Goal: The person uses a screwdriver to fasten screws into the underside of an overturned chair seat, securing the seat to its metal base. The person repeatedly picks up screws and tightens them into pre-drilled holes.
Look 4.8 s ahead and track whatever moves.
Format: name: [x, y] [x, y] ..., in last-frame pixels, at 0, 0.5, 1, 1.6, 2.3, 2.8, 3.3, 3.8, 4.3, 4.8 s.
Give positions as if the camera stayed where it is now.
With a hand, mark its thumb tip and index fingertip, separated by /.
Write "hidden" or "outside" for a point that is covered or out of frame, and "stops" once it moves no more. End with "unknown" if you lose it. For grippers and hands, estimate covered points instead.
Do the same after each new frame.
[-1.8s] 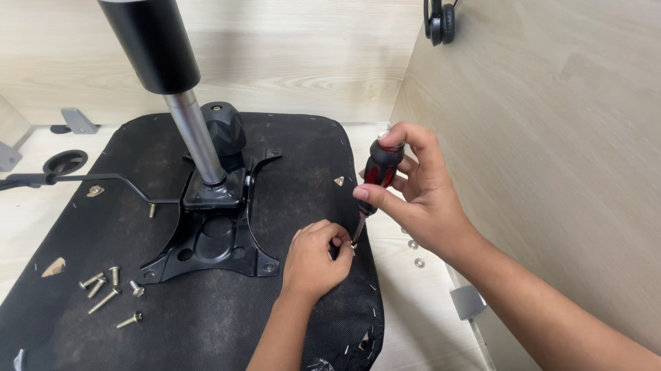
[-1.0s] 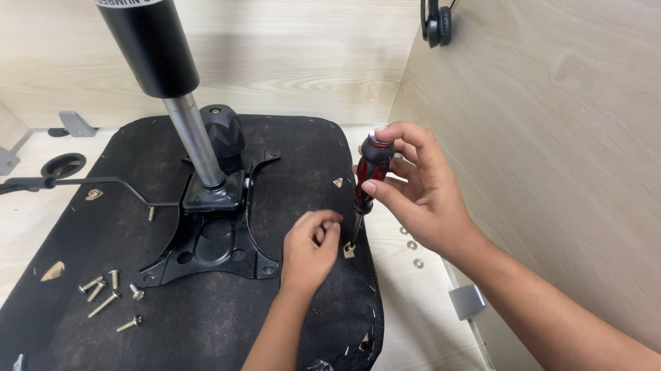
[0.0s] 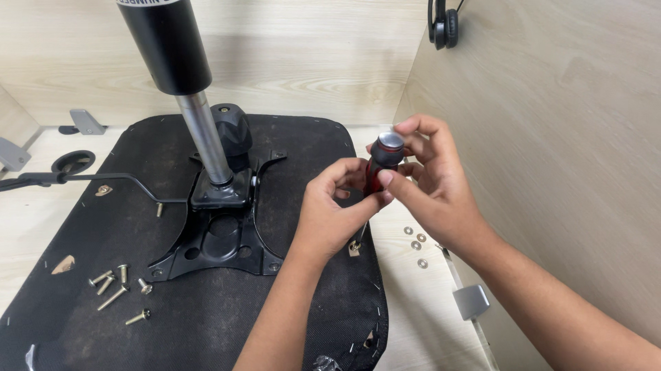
red and black screwdriver: [379, 175] [383, 176] [382, 173] [390, 174] [391, 170] [388, 172] [394, 171] [411, 166] [418, 157] [416, 171]
long metal screw: [354, 246] [354, 246] [354, 246] [354, 246] [354, 246] [354, 246] [353, 247] [354, 243] [326, 219] [251, 239]
left hand: [387, 197]/[378, 174] [380, 196]/[383, 162] [388, 198]/[376, 170] [391, 201]/[382, 172] [381, 200]/[377, 165] [387, 199]/[384, 172] [354, 259]/[352, 210] [357, 247]/[356, 242] [333, 225]/[330, 223] [259, 244]/[245, 233]
right hand: [384, 176]/[400, 129] [375, 184]/[389, 138] [375, 181]/[387, 137] [376, 181]/[391, 141] [378, 176]/[402, 133] [385, 179]/[381, 135] [392, 168]/[399, 136] [418, 152]/[430, 132] [430, 143]/[444, 129] [433, 155]/[452, 150]

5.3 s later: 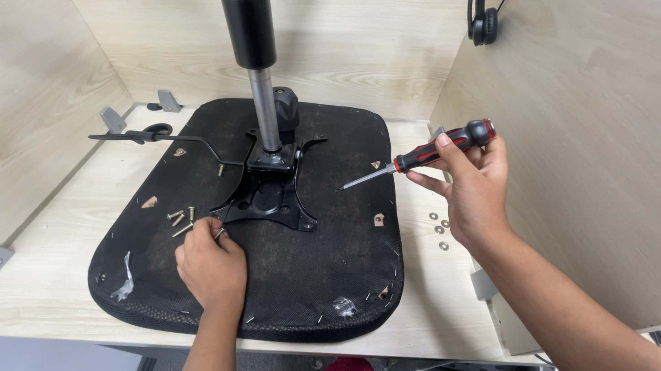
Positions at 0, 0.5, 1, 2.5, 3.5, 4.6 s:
red and black screwdriver: [427, 154] [435, 156] [442, 155] [412, 126] [403, 108] [407, 100]
long metal screw: [219, 234] [217, 241] [214, 247] stops
left hand: [224, 238]/[218, 229] [234, 224]/[239, 214] [307, 195]/[315, 168] [353, 181]/[356, 171] [396, 124]/[400, 96] [396, 123]/[396, 100]
right hand: [445, 137]/[462, 139] [447, 145]/[468, 140] [447, 151]/[476, 136] [408, 124]/[427, 109] [395, 111]/[402, 83] [399, 102]/[410, 75]

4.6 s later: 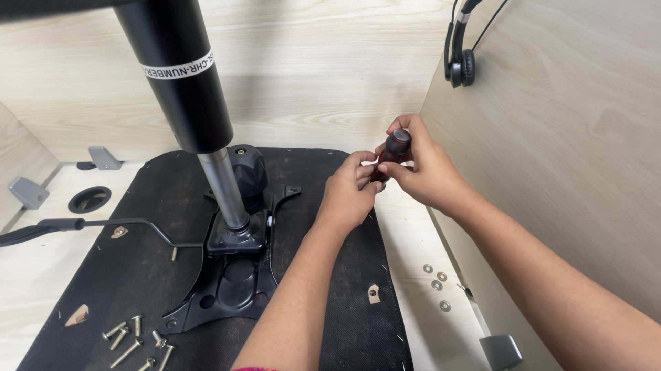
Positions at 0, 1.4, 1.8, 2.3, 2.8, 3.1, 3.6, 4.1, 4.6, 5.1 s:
red and black screwdriver: [389, 158] [377, 162] [373, 161] [376, 160] [378, 160] [369, 164] [374, 160] [375, 160] [383, 159] [386, 154]
left hand: [379, 183]/[376, 155] [366, 174]/[371, 164] [375, 175]/[373, 149] [380, 184]/[371, 170] [376, 183]/[376, 169] [374, 185]/[369, 173] [375, 179]/[372, 164] [376, 184]/[374, 167] [371, 181]/[375, 166] [371, 171]/[376, 157]
right hand: [381, 162]/[391, 131] [363, 163]/[372, 150] [373, 163]/[375, 133] [369, 164]/[370, 141] [374, 165]/[370, 145] [371, 169]/[355, 149] [370, 167]/[365, 142] [369, 166]/[364, 145] [386, 159]/[375, 131] [380, 150]/[380, 137]

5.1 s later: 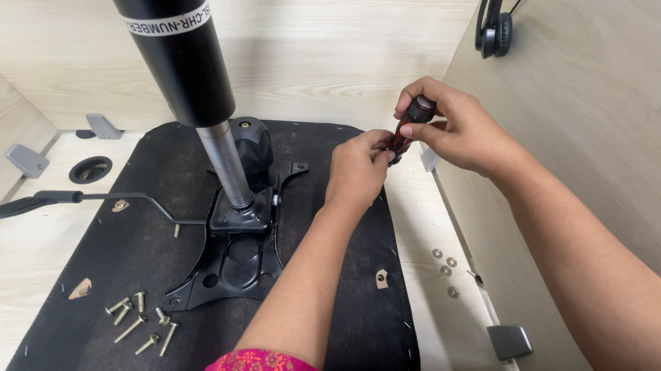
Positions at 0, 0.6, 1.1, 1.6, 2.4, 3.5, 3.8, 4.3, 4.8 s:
red and black screwdriver: [405, 134] [403, 139] [399, 139] [401, 137] [403, 140] [393, 143] [401, 143] [403, 145] [398, 150]
left hand: [386, 152]/[393, 137] [386, 160]/[390, 145] [382, 161]/[389, 144] [390, 161]/[395, 139] [395, 161]/[398, 143] [402, 166]/[394, 155] [402, 165]/[400, 155] [408, 174]/[400, 159] [390, 176]/[387, 152]
right hand: [400, 129]/[400, 114] [399, 138]/[398, 122] [392, 142]/[390, 120] [390, 140]/[393, 120] [399, 145]/[391, 127] [381, 134]/[383, 130] [394, 133]/[395, 126] [396, 137]/[400, 116] [375, 114]/[390, 126]

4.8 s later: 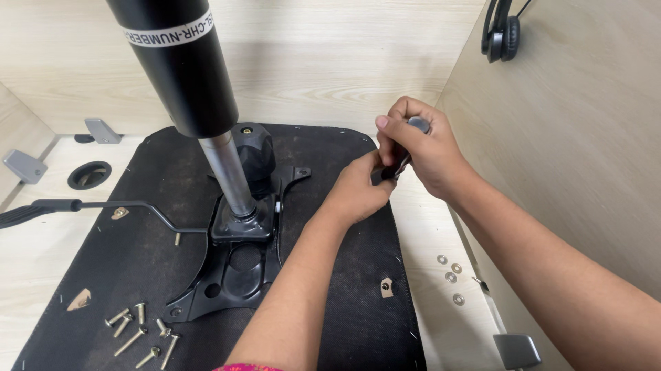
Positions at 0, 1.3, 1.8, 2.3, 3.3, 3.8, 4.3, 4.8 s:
left hand: [394, 180]/[391, 156] [391, 172]/[396, 152] [370, 220]/[372, 206] [369, 228]/[373, 207] [370, 176]/[375, 150] [399, 170]/[395, 147] [398, 174]/[402, 157] [404, 171]/[395, 154]
right hand: [379, 119]/[395, 131] [397, 132]/[399, 121] [401, 128]/[412, 123] [401, 126]/[412, 123] [388, 137]/[396, 128] [397, 141]/[401, 130] [392, 148]/[395, 139] [401, 150]/[401, 133]

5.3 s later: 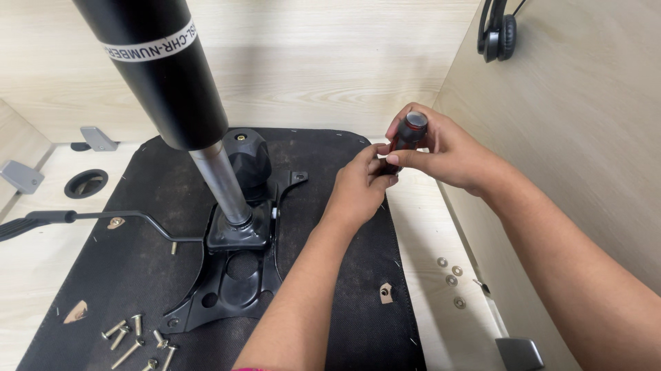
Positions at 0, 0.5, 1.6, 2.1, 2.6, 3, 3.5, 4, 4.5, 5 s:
red and black screwdriver: [401, 145] [394, 150] [399, 152] [393, 149] [390, 146] [393, 148] [386, 150] [392, 155] [392, 151] [387, 149]
left hand: [391, 177]/[389, 149] [391, 175]/[391, 152] [397, 180]/[388, 146] [401, 182]/[382, 154] [382, 174]/[390, 157] [395, 173]/[392, 157] [378, 175]/[391, 157] [396, 180]/[394, 153] [382, 175]/[385, 160] [391, 173]/[382, 134]
right hand: [388, 157]/[389, 138] [379, 164]/[381, 146] [395, 170]/[384, 150] [384, 162]/[398, 140] [382, 159]/[380, 137] [381, 152]/[398, 128] [384, 158]/[379, 117] [371, 165]/[383, 143] [367, 169]/[389, 135] [377, 157]/[386, 133]

